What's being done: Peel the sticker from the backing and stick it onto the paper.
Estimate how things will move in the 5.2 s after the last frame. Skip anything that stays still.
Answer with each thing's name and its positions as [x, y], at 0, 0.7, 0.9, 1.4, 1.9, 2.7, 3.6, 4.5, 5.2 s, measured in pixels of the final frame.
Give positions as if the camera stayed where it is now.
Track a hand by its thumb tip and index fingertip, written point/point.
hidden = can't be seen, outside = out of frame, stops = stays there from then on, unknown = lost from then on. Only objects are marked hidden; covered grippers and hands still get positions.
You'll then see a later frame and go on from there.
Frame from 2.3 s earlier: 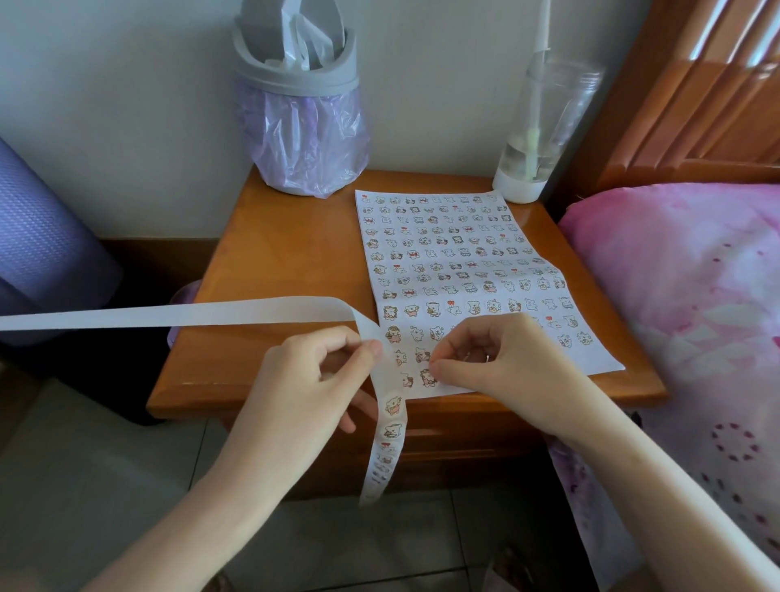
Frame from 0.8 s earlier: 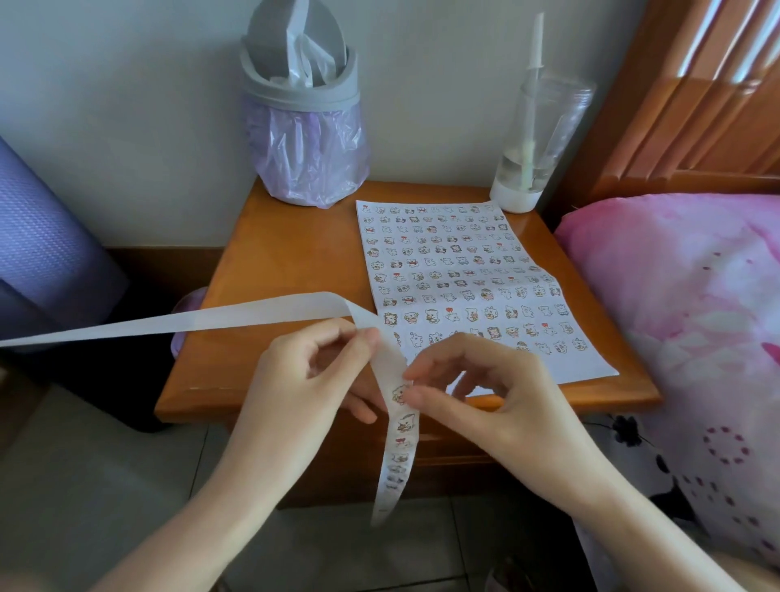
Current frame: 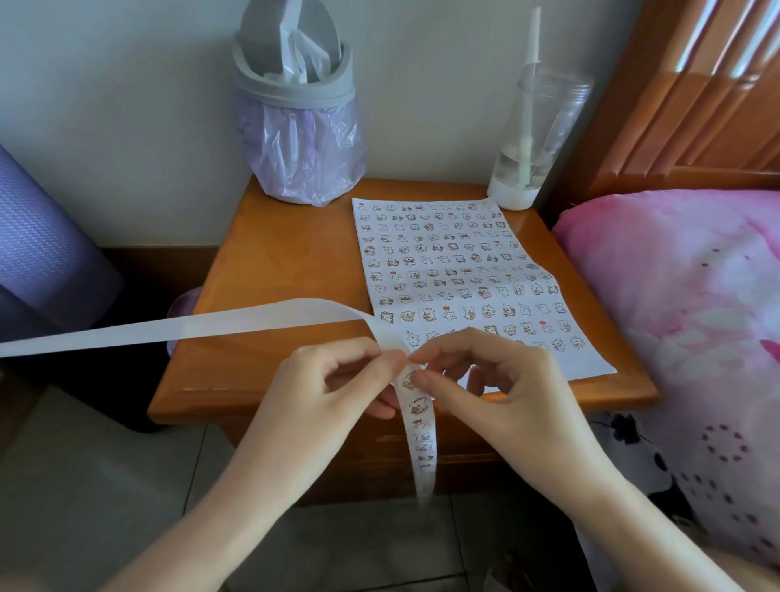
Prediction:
long white sticker backing strip: [388, 338] [381, 336] [380, 338] [382, 344] [382, 344] [382, 343] [400, 342] [405, 335] [397, 335]
small cartoon animal sticker: [411, 380] [432, 354] [467, 347] [449, 378] stops
small cartoon animal sticker: [419, 406] [408, 396] [405, 403] [405, 407] [403, 407] [401, 412] [427, 386] [429, 373] [484, 359]
cartoon sticker with red heart: [422, 427] [406, 414] [400, 423] [404, 424] [398, 426] [397, 431] [432, 411] [429, 399] [417, 397]
small cartoon animal sticker: hidden hidden hidden hidden hidden hidden [435, 435] [429, 420] [417, 420]
left hand: [404, 355]/[423, 374] [388, 347]/[406, 362] [387, 353]/[404, 360] [388, 355]/[404, 360] [389, 355]/[402, 360] [388, 356]/[397, 364] [399, 331]/[433, 355] [427, 335]/[441, 358] [409, 351]/[417, 356]
right hand: [414, 380]/[408, 366] [440, 358]/[439, 357] [467, 336]/[468, 339] [442, 366]/[447, 366] [441, 368]/[446, 367] [440, 362]/[452, 348] [428, 376]/[428, 370] [433, 369]/[427, 364] [480, 352]/[482, 349]

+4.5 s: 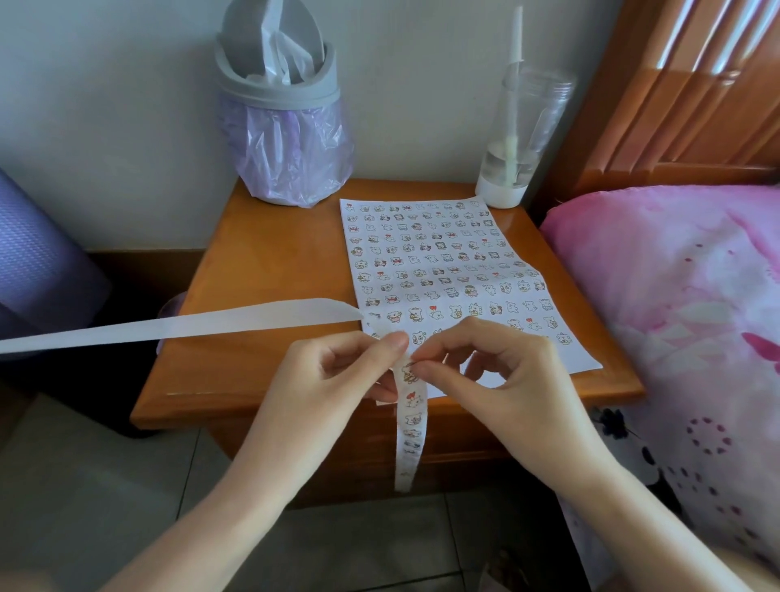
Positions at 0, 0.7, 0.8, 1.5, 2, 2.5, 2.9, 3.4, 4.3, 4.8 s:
small cartoon animal sticker: [411, 372] [468, 357] [465, 363] [458, 374] stops
cartoon sticker with red heart: [412, 398] [402, 397] [402, 397] [401, 400] [401, 401] [402, 402] [411, 376] [418, 359] [425, 351] [486, 367]
small cartoon animal sticker: [412, 419] [402, 419] [401, 419] [401, 422] [401, 422] [400, 424] [416, 401] [422, 383] [414, 377] [405, 391]
small cartoon animal sticker: hidden hidden hidden hidden hidden hidden hidden [422, 404] [414, 400] [404, 416]
left hand: [409, 334]/[424, 357] [393, 351]/[402, 355] [393, 351]/[401, 354] [396, 353]/[402, 353] [397, 355]/[401, 351] [395, 352]/[401, 357] [391, 322]/[404, 342] [413, 342]/[422, 356] [397, 333]/[410, 344] [393, 348]/[401, 351]
right hand: [415, 368]/[410, 363] [465, 350]/[467, 347] [459, 353]/[464, 351] [448, 359]/[454, 358] [441, 367]/[453, 362] [459, 347]/[460, 341] [412, 374]/[411, 359] [419, 354]/[417, 345] [429, 345]/[428, 346] [475, 352]/[479, 353]

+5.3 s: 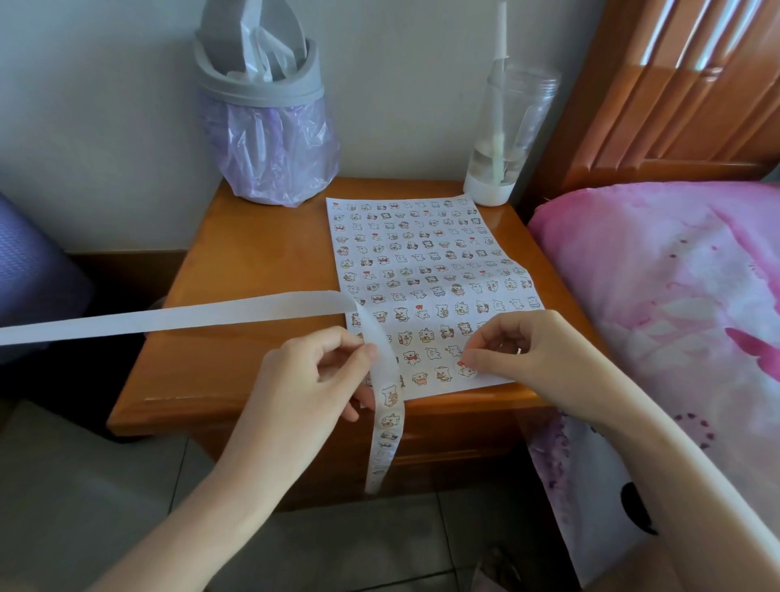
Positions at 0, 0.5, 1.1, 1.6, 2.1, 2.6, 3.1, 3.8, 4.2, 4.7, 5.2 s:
small cartoon animal sticker: [390, 395] [389, 395] [388, 399] [393, 382] [404, 363] [406, 368] [408, 369] [491, 362] stops
small cartoon animal sticker: [390, 420] [387, 421] [387, 422] [397, 409] [412, 390] [411, 395] [411, 395] [404, 395] stops
small cartoon animal sticker: hidden hidden hidden [393, 430] [417, 412] [412, 416] [409, 416] [404, 422] stops
left hand: [376, 349]/[385, 354] [377, 350]/[385, 352] [378, 351]/[385, 356] [372, 335]/[383, 342] [388, 328]/[413, 348] [394, 335]/[410, 353] [394, 339]/[408, 361] [386, 348]/[394, 340] stops
right hand: [456, 356]/[458, 354] [454, 359]/[461, 357] [452, 360]/[460, 337] [417, 362]/[418, 354] [412, 362]/[406, 346] [407, 365]/[398, 353] [403, 365]/[407, 364] [481, 349]/[483, 349] [479, 356]/[482, 355] [477, 357]/[481, 355] [464, 363]/[484, 355]

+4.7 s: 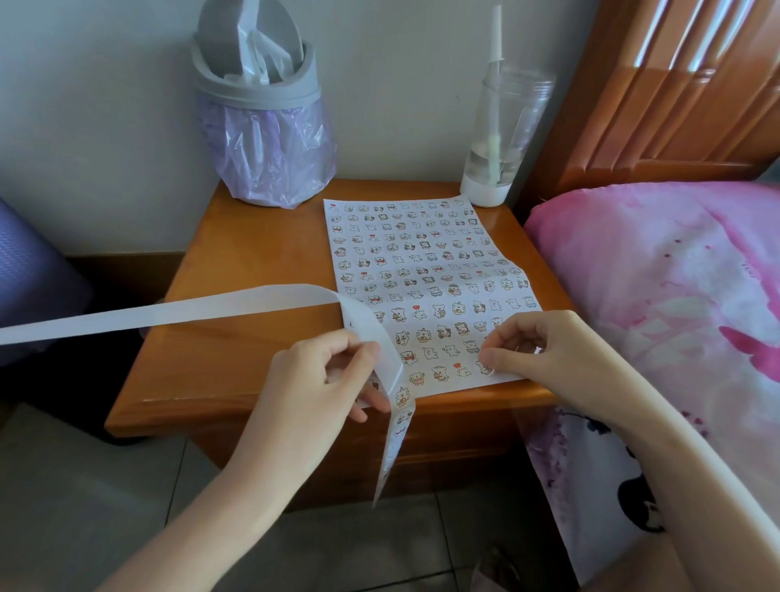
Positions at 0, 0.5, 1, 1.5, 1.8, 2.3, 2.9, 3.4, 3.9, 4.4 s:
long white sticker backing strip: [374, 336] [375, 336] [373, 336] [373, 336] [373, 335] [384, 333] [402, 341] [389, 335] [395, 339] [386, 335]
small cartoon animal sticker: [402, 395] [401, 398] [402, 399] [402, 400] [402, 399] [412, 376] [425, 369] [423, 373] [423, 381] [514, 330]
small cartoon animal sticker: [401, 421] [400, 422] [400, 421] [399, 422] [399, 422] [412, 406] [437, 395] [431, 395] [430, 402] [421, 391]
left hand: [382, 348]/[390, 340] [380, 347]/[390, 338] [381, 346]/[389, 340] [381, 348]/[391, 340] [381, 347]/[391, 337] [379, 324]/[395, 332] [400, 333]/[425, 352] [414, 352]/[428, 369] [413, 355]/[426, 370] [401, 351]/[410, 352]
right hand: [474, 357]/[477, 355] [461, 363]/[480, 355] [470, 355]/[485, 341] [474, 364]/[486, 344] [470, 366]/[484, 345] [434, 367]/[424, 349] [428, 372]/[427, 358] [421, 369]/[421, 361] [422, 376]/[429, 371] [510, 318]/[513, 324]

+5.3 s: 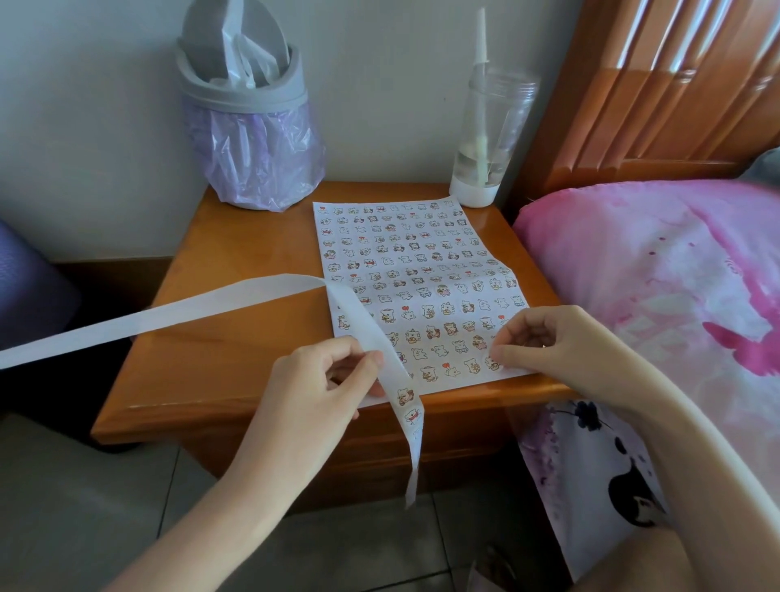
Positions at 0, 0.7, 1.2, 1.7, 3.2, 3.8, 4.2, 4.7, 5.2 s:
small cartoon animal sticker: [406, 397] [405, 398] [402, 398] [402, 399] [409, 368] [411, 372] [433, 353] [518, 347] [516, 358]
cartoon sticker with red accents: [412, 415] [411, 416] [407, 416] [407, 416] [418, 392] [420, 394] [416, 388] [408, 396] [406, 396]
left hand: [388, 360]/[391, 357] [388, 358]/[388, 365] [388, 357]/[387, 363] [388, 356]/[389, 364] [401, 343]/[415, 357] [400, 349]/[414, 363] [391, 343]/[402, 357] [393, 354]/[402, 350] [390, 354]/[399, 360]
right hand: [485, 351]/[487, 351] [472, 365]/[489, 338] [468, 341]/[490, 328] [473, 347]/[490, 329] [414, 362]/[407, 354] [413, 365]/[409, 361] [436, 349]/[435, 348] [510, 338]/[511, 341] [505, 349]/[506, 350]

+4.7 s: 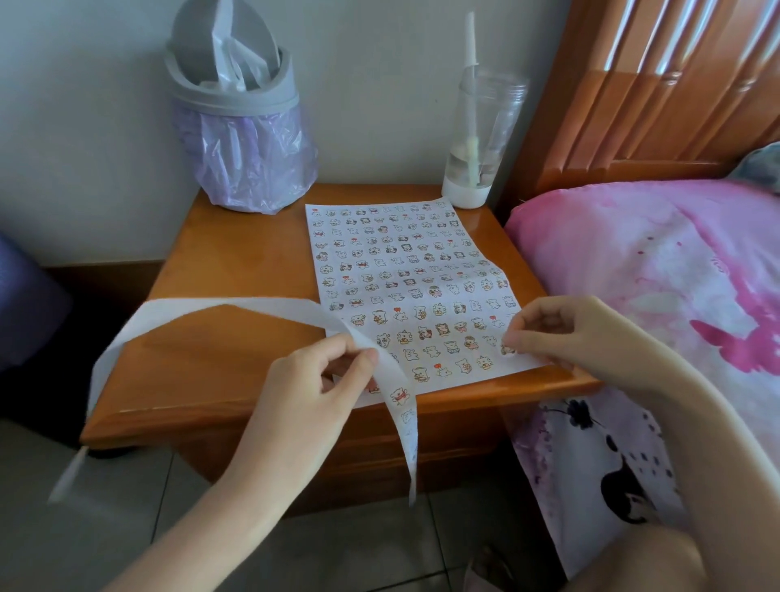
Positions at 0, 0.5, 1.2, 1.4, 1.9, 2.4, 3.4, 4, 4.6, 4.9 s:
long white sticker backing strip: [369, 347] [372, 349] [371, 349] [370, 349] [369, 348] [374, 344] [384, 342] [385, 345] [382, 350] [381, 350]
cartoon sticker with red accents: [400, 397] [397, 397] [395, 398] [395, 400] [395, 397] [391, 373] [402, 369] [457, 335] [528, 350] [526, 353]
left hand: [384, 355]/[393, 350] [381, 355]/[390, 361] [383, 354]/[390, 367] [382, 357]/[390, 369] [381, 355]/[387, 362] [360, 320]/[382, 342] [391, 345]/[403, 360] [384, 341]/[396, 347] [390, 356]/[398, 362] [388, 355]/[396, 360]
right hand: [501, 338]/[502, 341] [496, 349]/[498, 349] [491, 354]/[498, 351] [492, 351]/[505, 330] [494, 333]/[503, 325] [398, 366]/[392, 357] [401, 362]/[401, 357] [461, 331]/[464, 328] [520, 339]/[521, 341] [520, 344]/[521, 345]

